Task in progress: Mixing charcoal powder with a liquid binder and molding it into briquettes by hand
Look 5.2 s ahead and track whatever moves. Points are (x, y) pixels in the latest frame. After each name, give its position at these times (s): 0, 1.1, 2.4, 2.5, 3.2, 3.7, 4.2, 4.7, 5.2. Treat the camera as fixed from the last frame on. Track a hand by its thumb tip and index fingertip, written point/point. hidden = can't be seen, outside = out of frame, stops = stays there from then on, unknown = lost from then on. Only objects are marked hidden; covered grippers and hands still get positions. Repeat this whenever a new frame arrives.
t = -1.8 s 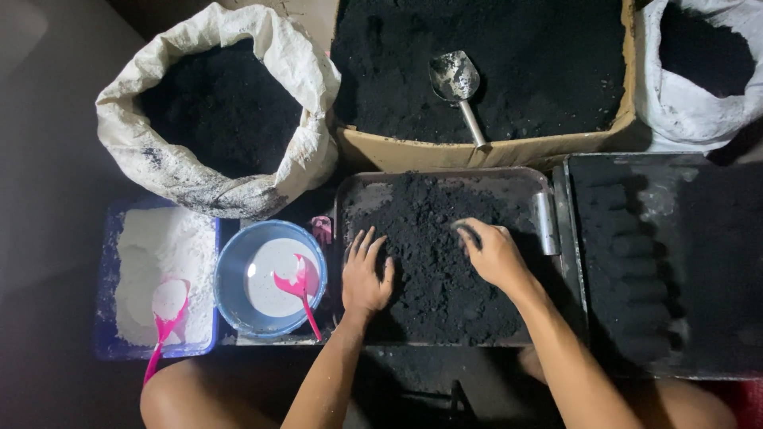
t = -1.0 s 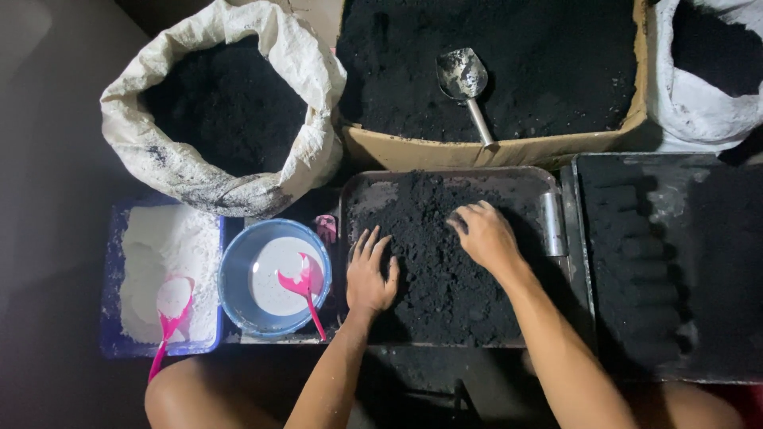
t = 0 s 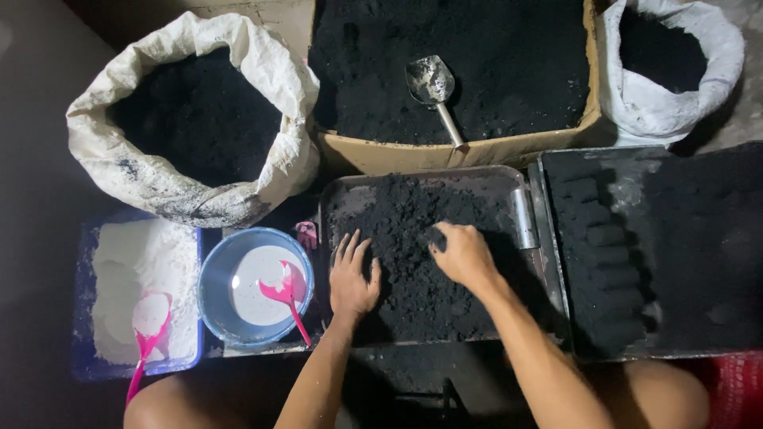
right hand: (435, 250)/(433, 233) (449, 218)/(453, 210) (440, 302)/(443, 236) (448, 291)/(436, 245) (455, 300)/(464, 263) (451, 289)/(457, 275) (451, 272)/(467, 257) (403, 293)/(407, 235) (424, 257)/(417, 236)

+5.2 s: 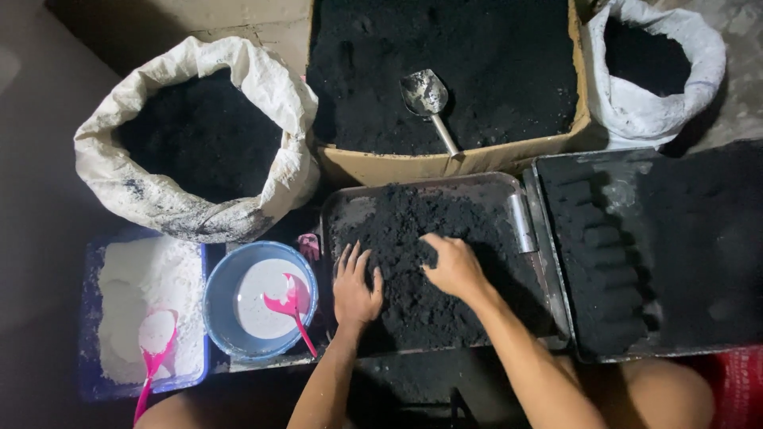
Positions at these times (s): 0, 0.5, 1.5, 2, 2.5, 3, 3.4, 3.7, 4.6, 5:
left hand: (377, 269)/(371, 251) (376, 267)/(369, 249) (377, 268)/(370, 251) (403, 287)/(373, 240) (414, 301)/(407, 255) (414, 306)/(413, 263) (408, 308)/(414, 268) (401, 309)/(409, 274) (398, 250)/(407, 226) (400, 256)/(399, 236)
right hand: (425, 264)/(417, 243) (444, 227)/(443, 223) (461, 239)/(460, 223) (426, 305)/(453, 250) (432, 305)/(454, 253) (438, 307)/(454, 255) (439, 305)/(447, 258) (437, 300)/(448, 266) (446, 302)/(451, 266) (447, 303)/(450, 266)

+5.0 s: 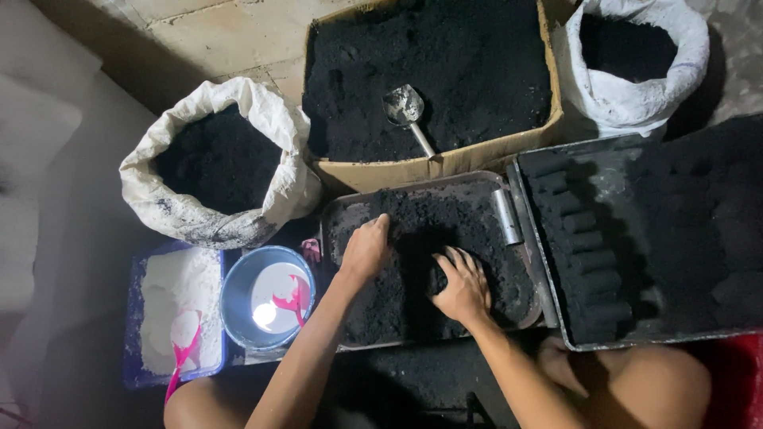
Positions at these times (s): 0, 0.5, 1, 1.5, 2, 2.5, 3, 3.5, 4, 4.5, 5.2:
left hand: (386, 249)/(384, 231) (394, 232)/(390, 232) (393, 233)/(393, 204) (395, 232)/(388, 209) (411, 229)/(398, 236) (405, 248)/(382, 235) (390, 255)/(396, 239) (401, 307)/(379, 264) (388, 306)/(386, 276) (388, 241)/(385, 216) (390, 229)/(391, 223)

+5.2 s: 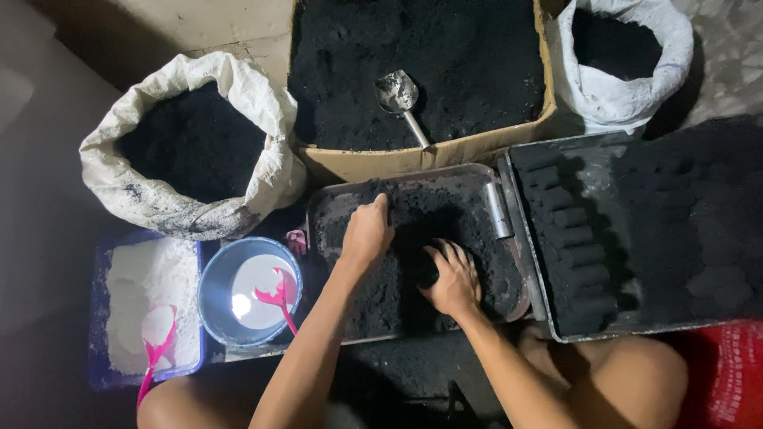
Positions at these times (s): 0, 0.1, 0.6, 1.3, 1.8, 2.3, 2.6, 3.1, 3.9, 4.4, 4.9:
left hand: (382, 222)/(383, 216) (389, 215)/(385, 212) (395, 220)/(409, 193) (386, 256)/(394, 217) (401, 301)/(363, 245) (384, 287)/(364, 246) (384, 286)/(364, 248) (382, 283)/(363, 248) stops
right hand: (421, 287)/(425, 248) (419, 285)/(425, 247) (420, 282)/(426, 245) (423, 289)/(433, 238) (435, 280)/(428, 249) (430, 332)/(439, 255) (441, 287)/(435, 242) (421, 328)/(468, 253) (433, 258)/(427, 237) (433, 214)/(440, 205) (434, 206)/(441, 200)

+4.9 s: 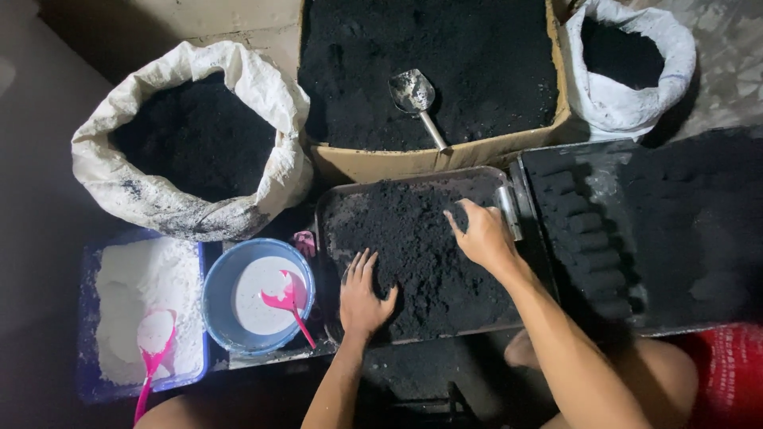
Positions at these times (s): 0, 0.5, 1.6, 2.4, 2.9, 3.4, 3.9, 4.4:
left hand: (393, 286)/(376, 253) (394, 286)/(376, 253) (411, 349)/(387, 264) (390, 324)/(348, 280) (420, 309)/(364, 264) (401, 293)/(385, 260) (382, 253)/(384, 234) (392, 249)/(386, 212)
right hand: (455, 210)/(460, 204) (456, 220)/(453, 210) (436, 343)/(455, 263) (450, 327)/(471, 256) (433, 323)/(465, 246) (441, 289)/(438, 256) (467, 245)/(454, 230) (461, 226)/(467, 206)

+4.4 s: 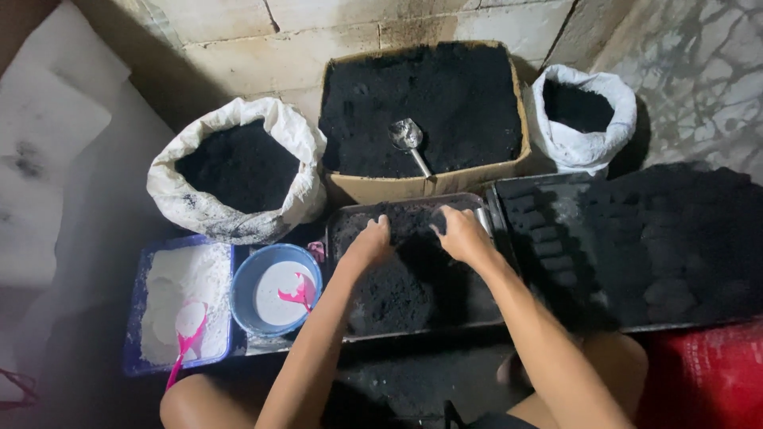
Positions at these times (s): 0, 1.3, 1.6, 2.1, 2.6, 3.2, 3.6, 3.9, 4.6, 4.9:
left hand: (387, 249)/(383, 222) (393, 238)/(389, 216) (384, 216)/(371, 201) (393, 205)/(382, 199) (396, 202)/(397, 201) (402, 230)/(398, 226) (399, 223)/(396, 224) (399, 236)/(398, 222) (404, 239)/(400, 221) (398, 234)/(394, 228)
right hand: (436, 227)/(442, 214) (431, 224)/(431, 215) (435, 219)/(445, 209) (405, 213)/(420, 197) (400, 216)/(399, 206) (423, 229)/(420, 222) (430, 220)/(436, 216) (428, 224)/(429, 213) (434, 220)/(437, 210) (431, 221)/(439, 215)

